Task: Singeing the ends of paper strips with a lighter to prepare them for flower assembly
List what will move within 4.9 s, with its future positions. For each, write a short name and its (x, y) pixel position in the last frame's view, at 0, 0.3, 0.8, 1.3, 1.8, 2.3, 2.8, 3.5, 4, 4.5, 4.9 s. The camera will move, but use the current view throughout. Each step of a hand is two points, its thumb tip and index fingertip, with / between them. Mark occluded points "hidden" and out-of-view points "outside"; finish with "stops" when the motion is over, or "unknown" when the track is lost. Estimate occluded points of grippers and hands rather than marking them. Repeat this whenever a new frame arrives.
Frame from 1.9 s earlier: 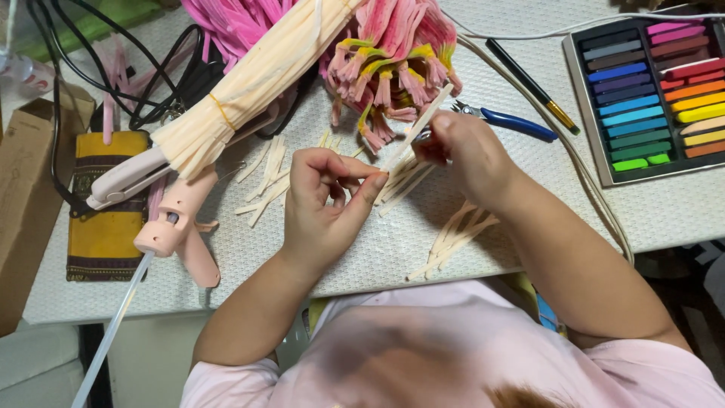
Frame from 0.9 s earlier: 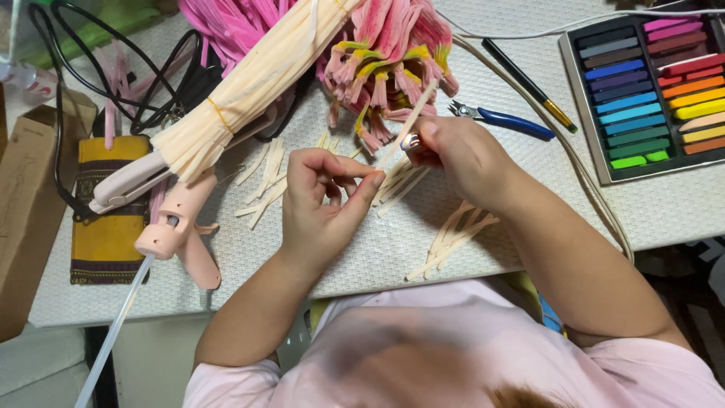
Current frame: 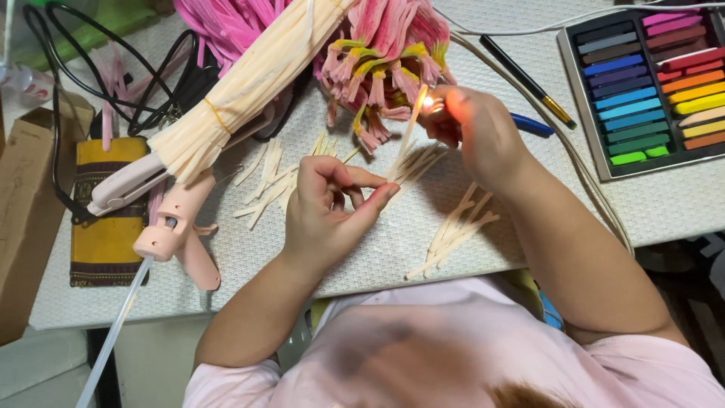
red lighter: (439, 116) (487, 75) (503, 63) (495, 69) (508, 64) (489, 85) (491, 78) (428, 131) (403, 153) (444, 120) (472, 96)
cream paper strip: (408, 134) (416, 149) hidden hidden hidden hidden hidden hidden hidden hidden hidden
cream paper strip: (453, 246) (453, 246) (453, 246) (457, 251) (439, 154) (420, 103) (433, 110) (427, 110) (426, 104) (428, 107) (433, 111)
left hand: (386, 186)/(350, 180) (394, 197)/(374, 191) (411, 247)/(392, 236) (413, 268)/(404, 263) (380, 200)/(384, 191) (361, 170)/(359, 163) (366, 175)/(367, 170) (368, 176)/(364, 165) (364, 174)/(363, 164) (367, 174)/(367, 166) (371, 178)/(369, 173)
right hand: (449, 94)/(428, 137) (526, 37)/(468, 88) (545, 26)/(481, 63) (525, 35)/(470, 85) (550, 27)/(483, 68) (508, 55)/(470, 101) (512, 57)/(476, 87) (437, 115)/(426, 156) (415, 139)/(411, 172) (457, 97)/(430, 130) (490, 68)/(455, 104)

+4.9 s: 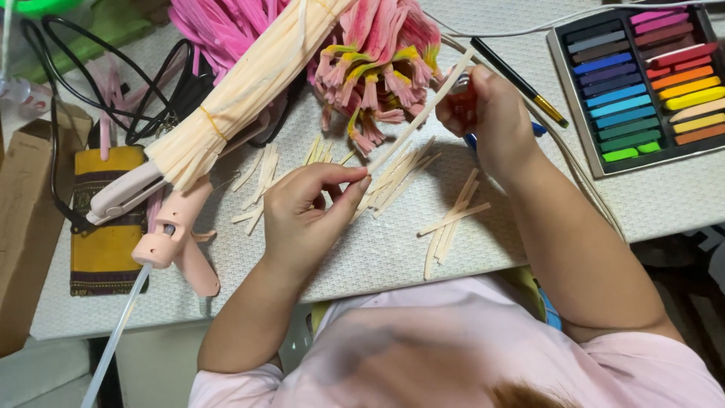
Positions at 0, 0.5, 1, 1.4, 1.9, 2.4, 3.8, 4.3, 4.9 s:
red lighter: (462, 99) (477, 81) (431, 127) (401, 152) (442, 112) (490, 67) (502, 60) (499, 63) (454, 105)
cream paper strip: (454, 219) (454, 219) (454, 219) (454, 219) (454, 219) (454, 219) (454, 219) (441, 197) (396, 127)
left hand: (364, 182)/(362, 177) (363, 180)/(361, 175) (359, 180)/(357, 171) (359, 179)/(357, 168) (362, 181)/(358, 171) (366, 183)/(364, 178) (441, 245)/(420, 232) (415, 218)/(417, 216) (357, 176)/(345, 159)
right hand: (479, 70)/(446, 107) (494, 56)/(460, 100) (448, 106)/(427, 141) (416, 133)/(413, 164) (458, 90)/(432, 124) (516, 35)/(473, 86) (540, 28)/(476, 74) (537, 28)/(474, 77) (468, 84)/(439, 131)

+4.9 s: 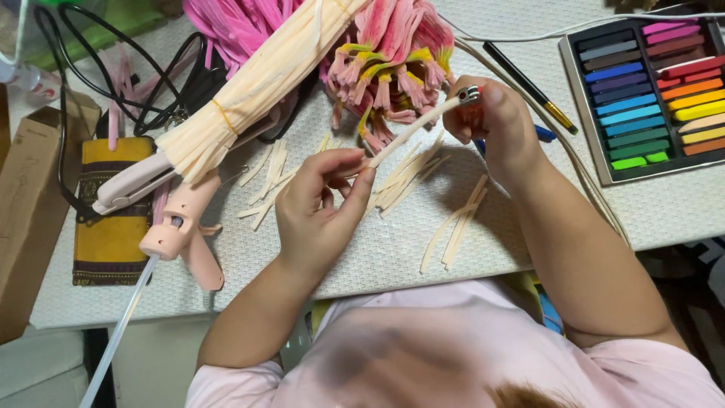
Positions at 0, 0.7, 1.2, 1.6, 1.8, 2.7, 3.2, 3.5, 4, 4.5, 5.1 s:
red lighter: (470, 107) (464, 109) (429, 140) (410, 151) (408, 159) (441, 126) (404, 160) (436, 130) (482, 93) (509, 70) (510, 71)
curved cream paper strip: (442, 228) (442, 228) (442, 228) (442, 228) (442, 228) (442, 228) (442, 228) (442, 228) (442, 228) (442, 228) (449, 191)
left hand: (370, 174)/(359, 156) (373, 175)/(362, 159) (375, 178)/(356, 157) (376, 177)/(353, 158) (373, 176)/(349, 157) (374, 175)/(351, 158) (374, 174)/(352, 157) (376, 176)/(353, 158) (379, 176)/(365, 163) (407, 214)/(390, 207) (410, 235)/(408, 232)
right hand: (487, 85)/(453, 132) (477, 91)/(456, 113) (441, 121)/(418, 150) (419, 139)/(405, 172) (418, 145)/(405, 178) (456, 104)/(428, 139) (415, 137)/(411, 173) (452, 106)/(426, 145) (500, 62)/(468, 107) (556, 33)/(485, 85) (553, 36)/(485, 75)

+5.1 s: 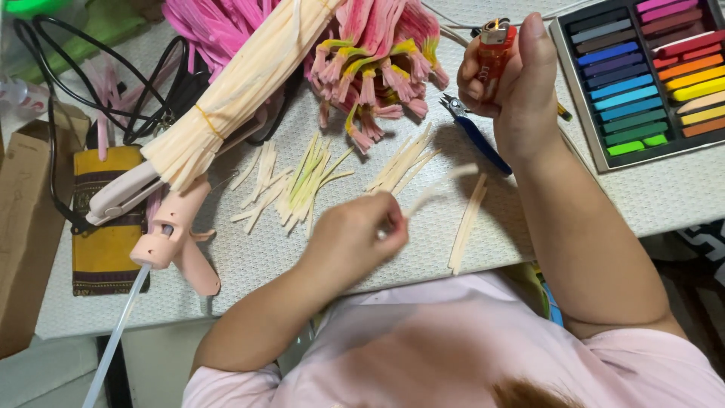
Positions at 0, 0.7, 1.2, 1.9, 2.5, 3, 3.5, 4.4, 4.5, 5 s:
red lighter: (493, 59) (470, 96) (443, 108) (400, 151) (426, 123) (451, 97) (449, 104) (397, 155) (399, 149) (446, 101)
curved cream paper strip: (436, 186) (395, 114) (395, 117) (395, 121) (396, 118) (401, 111) (394, 116) stops
left hand: (402, 231)/(400, 228) (369, 182)/(341, 177) (372, 187)/(341, 179) (367, 180)/(340, 179) (372, 182)/(339, 180) (373, 186)/(336, 181) (370, 181)/(338, 179) (367, 180)/(336, 179) (367, 179)/(335, 178) (372, 183)/(336, 180)
right hand: (534, 19)/(468, 64) (478, 76)/(460, 107) (462, 80)/(429, 126) (411, 131)/(406, 171) (437, 102)/(409, 140) (462, 69)/(441, 120) (469, 76)/(431, 120) (407, 132)/(401, 168) (408, 134)/(400, 168) (462, 73)/(427, 115)

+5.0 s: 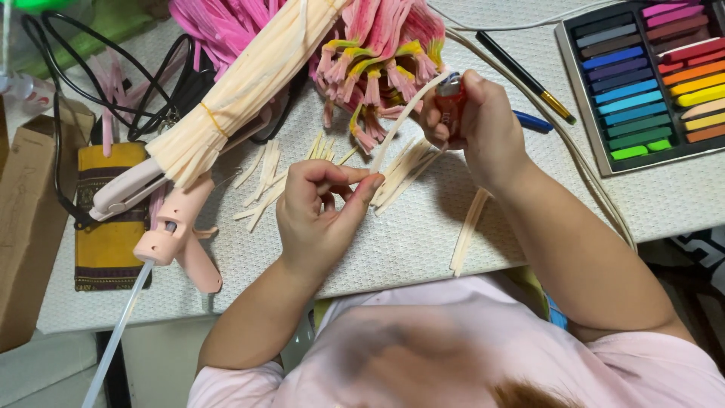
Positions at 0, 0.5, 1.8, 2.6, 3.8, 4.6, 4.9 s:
red lighter: (451, 102) (534, 42) (527, 48) (487, 80) (452, 103) (405, 142) (428, 121)
curved cream paper strip: (402, 116) (419, 149) hidden hidden hidden hidden hidden
cream paper strip: (468, 230) (468, 230) (475, 189) (389, 114) (398, 113) stops
cream paper strip: (470, 233) (470, 233) (469, 206) (447, 222) stops
left hand: (376, 183)/(340, 179) (390, 189)/(372, 185) (418, 226)/(415, 225) (343, 161)/(344, 158) (353, 169)/(347, 169) stops
right hand: (468, 74)/(432, 116) (586, 6)/(507, 50) (569, 15)/(498, 59) (520, 46)/(465, 98) (472, 77)/(435, 119) (417, 122)/(397, 160) (445, 100)/(414, 138)

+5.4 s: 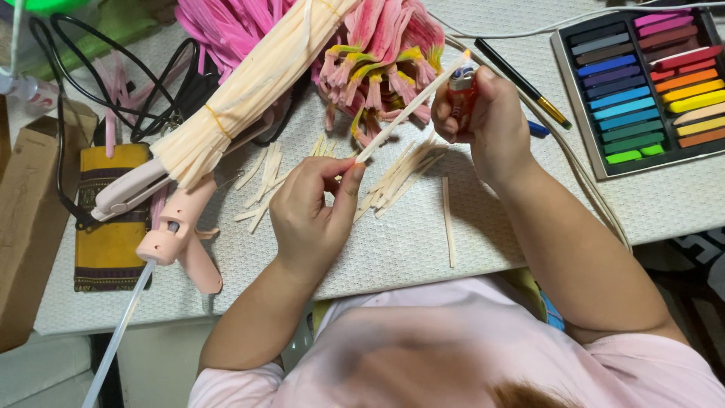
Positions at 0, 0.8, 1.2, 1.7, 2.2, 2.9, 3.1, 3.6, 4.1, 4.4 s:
red lighter: (461, 95) (439, 115) (466, 90) (464, 99) (464, 109) (455, 107) (454, 98) (460, 80) (596, 194) (576, 202)
cream paper strip: (412, 108) (410, 108) (410, 107) (414, 108) (409, 104) (404, 101) (397, 95) (387, 89) (409, 110) (403, 103)
left hand: (357, 170)/(351, 169) (356, 166)/(353, 165) (357, 171)/(351, 170) (357, 167)/(358, 175) (354, 165)/(357, 173) (351, 165)/(354, 173) (345, 159)/(352, 166) (337, 160)/(339, 165) (352, 171)/(350, 177) (352, 164)/(351, 171)
right hand: (479, 73)/(442, 111) (459, 89)/(426, 130) (487, 65)/(445, 98) (485, 71)/(445, 114) (473, 78)/(451, 118) (493, 74)/(435, 113) (483, 87)/(428, 103) (476, 86)/(470, 68) (568, 202)/(597, 204) (574, 209)/(611, 209)

